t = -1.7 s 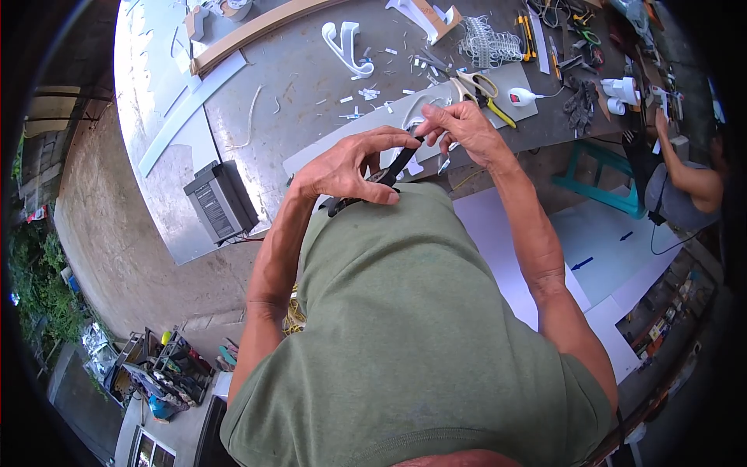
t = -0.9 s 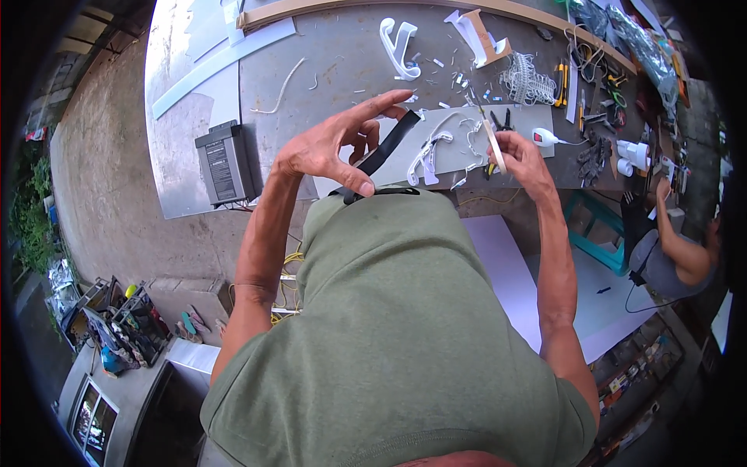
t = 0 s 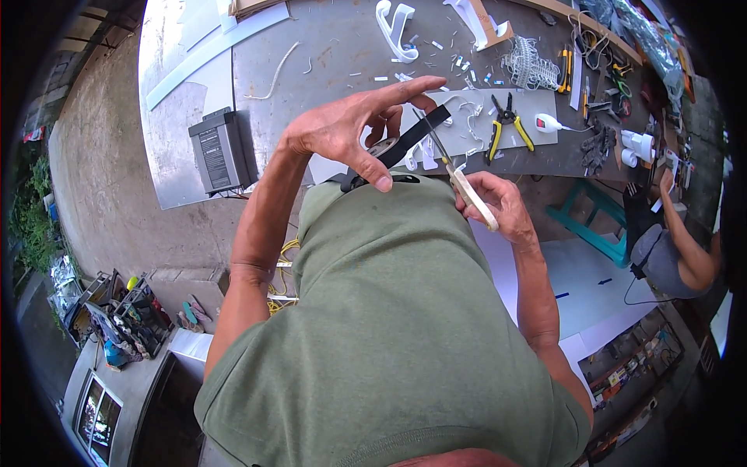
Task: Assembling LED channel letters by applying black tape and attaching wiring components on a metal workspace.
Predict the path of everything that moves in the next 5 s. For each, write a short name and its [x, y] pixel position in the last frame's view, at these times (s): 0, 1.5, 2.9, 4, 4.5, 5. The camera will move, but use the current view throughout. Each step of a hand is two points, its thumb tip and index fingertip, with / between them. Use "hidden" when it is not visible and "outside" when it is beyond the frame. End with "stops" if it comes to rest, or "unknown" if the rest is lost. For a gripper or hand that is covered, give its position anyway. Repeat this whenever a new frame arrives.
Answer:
roll of black tape: [384, 149] [344, 94] stops
cream-handled scissors: [455, 175] [512, 115] stops
small piece of black tape: hidden [415, 101] [448, 126] [437, 127] [439, 130] [424, 135]
left hand: [390, 193]/[434, 77] [375, 96]/[398, 88] [430, 131]/[420, 127] [421, 131]/[417, 129] [421, 140]/[413, 129] [417, 140]/[412, 137]
right hand: [464, 213]/[459, 191] [444, 128]/[450, 106] [453, 124]/[449, 126] [446, 124]/[440, 125] [448, 128]/[443, 129] [431, 130]/[429, 134]

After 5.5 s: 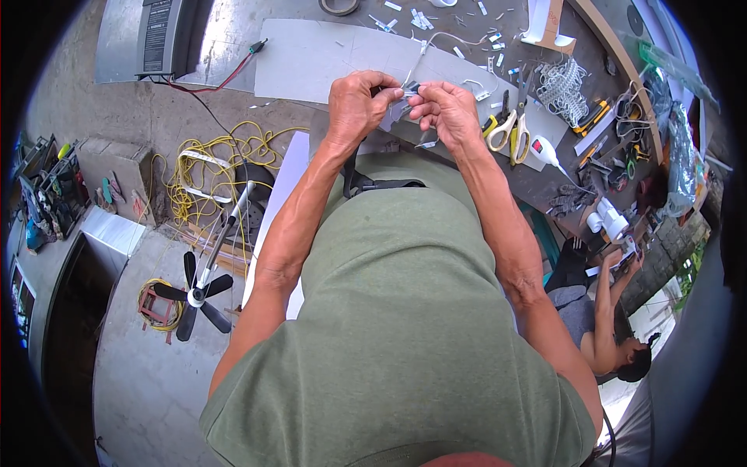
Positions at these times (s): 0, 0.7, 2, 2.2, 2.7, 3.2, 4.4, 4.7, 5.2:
right hand: [422, 85]/[418, 87] [417, 84]/[411, 85] [416, 82]/[412, 83] [419, 85]/[413, 91] [420, 83]/[410, 73] [419, 92]/[413, 84] stops

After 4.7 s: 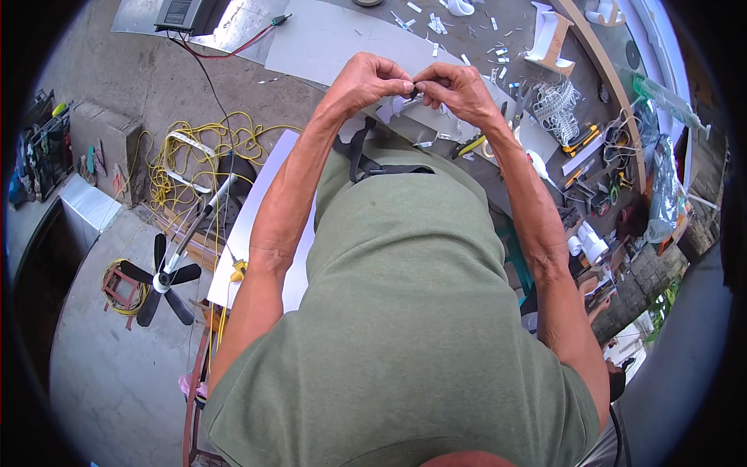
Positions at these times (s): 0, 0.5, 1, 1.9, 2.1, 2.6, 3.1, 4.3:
left hand: [412, 89]/[407, 85] [410, 96]/[410, 80] [412, 94]/[412, 78] [415, 97]/[418, 78] [415, 93]/[416, 72] [415, 91]/[415, 67] [414, 91]/[411, 62] [417, 97]/[412, 68]
right hand: [420, 86]/[415, 83] [425, 92]/[420, 85] [415, 106]/[420, 98] [425, 108]/[427, 101] [422, 104]/[421, 90] [427, 93]/[423, 84] [430, 82]/[425, 87] [421, 99]/[427, 98]

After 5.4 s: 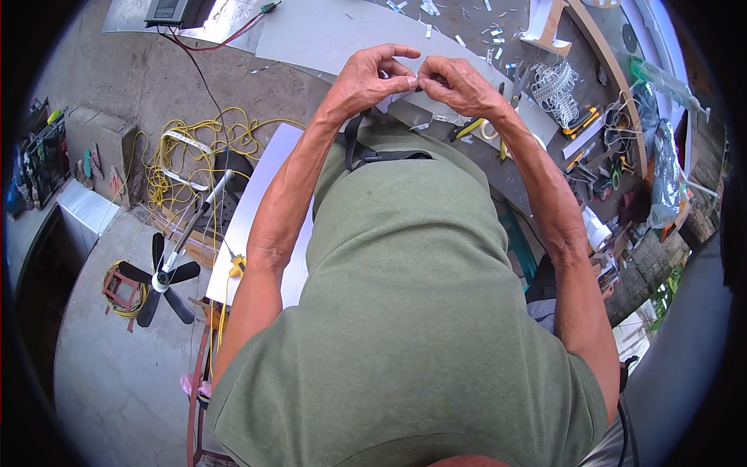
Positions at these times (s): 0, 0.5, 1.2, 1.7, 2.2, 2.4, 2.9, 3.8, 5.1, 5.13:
small piece of black tape: [419, 86] [416, 85] [412, 83] [418, 82] [425, 78] [422, 76] [418, 71] [417, 82] stops
white letter piece with LED wiring: [397, 99] [394, 97] [396, 98] [406, 94] [410, 89] [411, 91] [401, 92] [412, 81] [394, 99] [394, 98]
left hand: [415, 84]/[415, 57] [414, 82]/[413, 60] [408, 84]/[407, 61] [410, 87]/[409, 53] [422, 88]/[416, 53] [418, 84]/[410, 53] [414, 80]/[405, 52] [412, 83]/[415, 56] [418, 83]/[412, 87] [417, 83]/[412, 87]

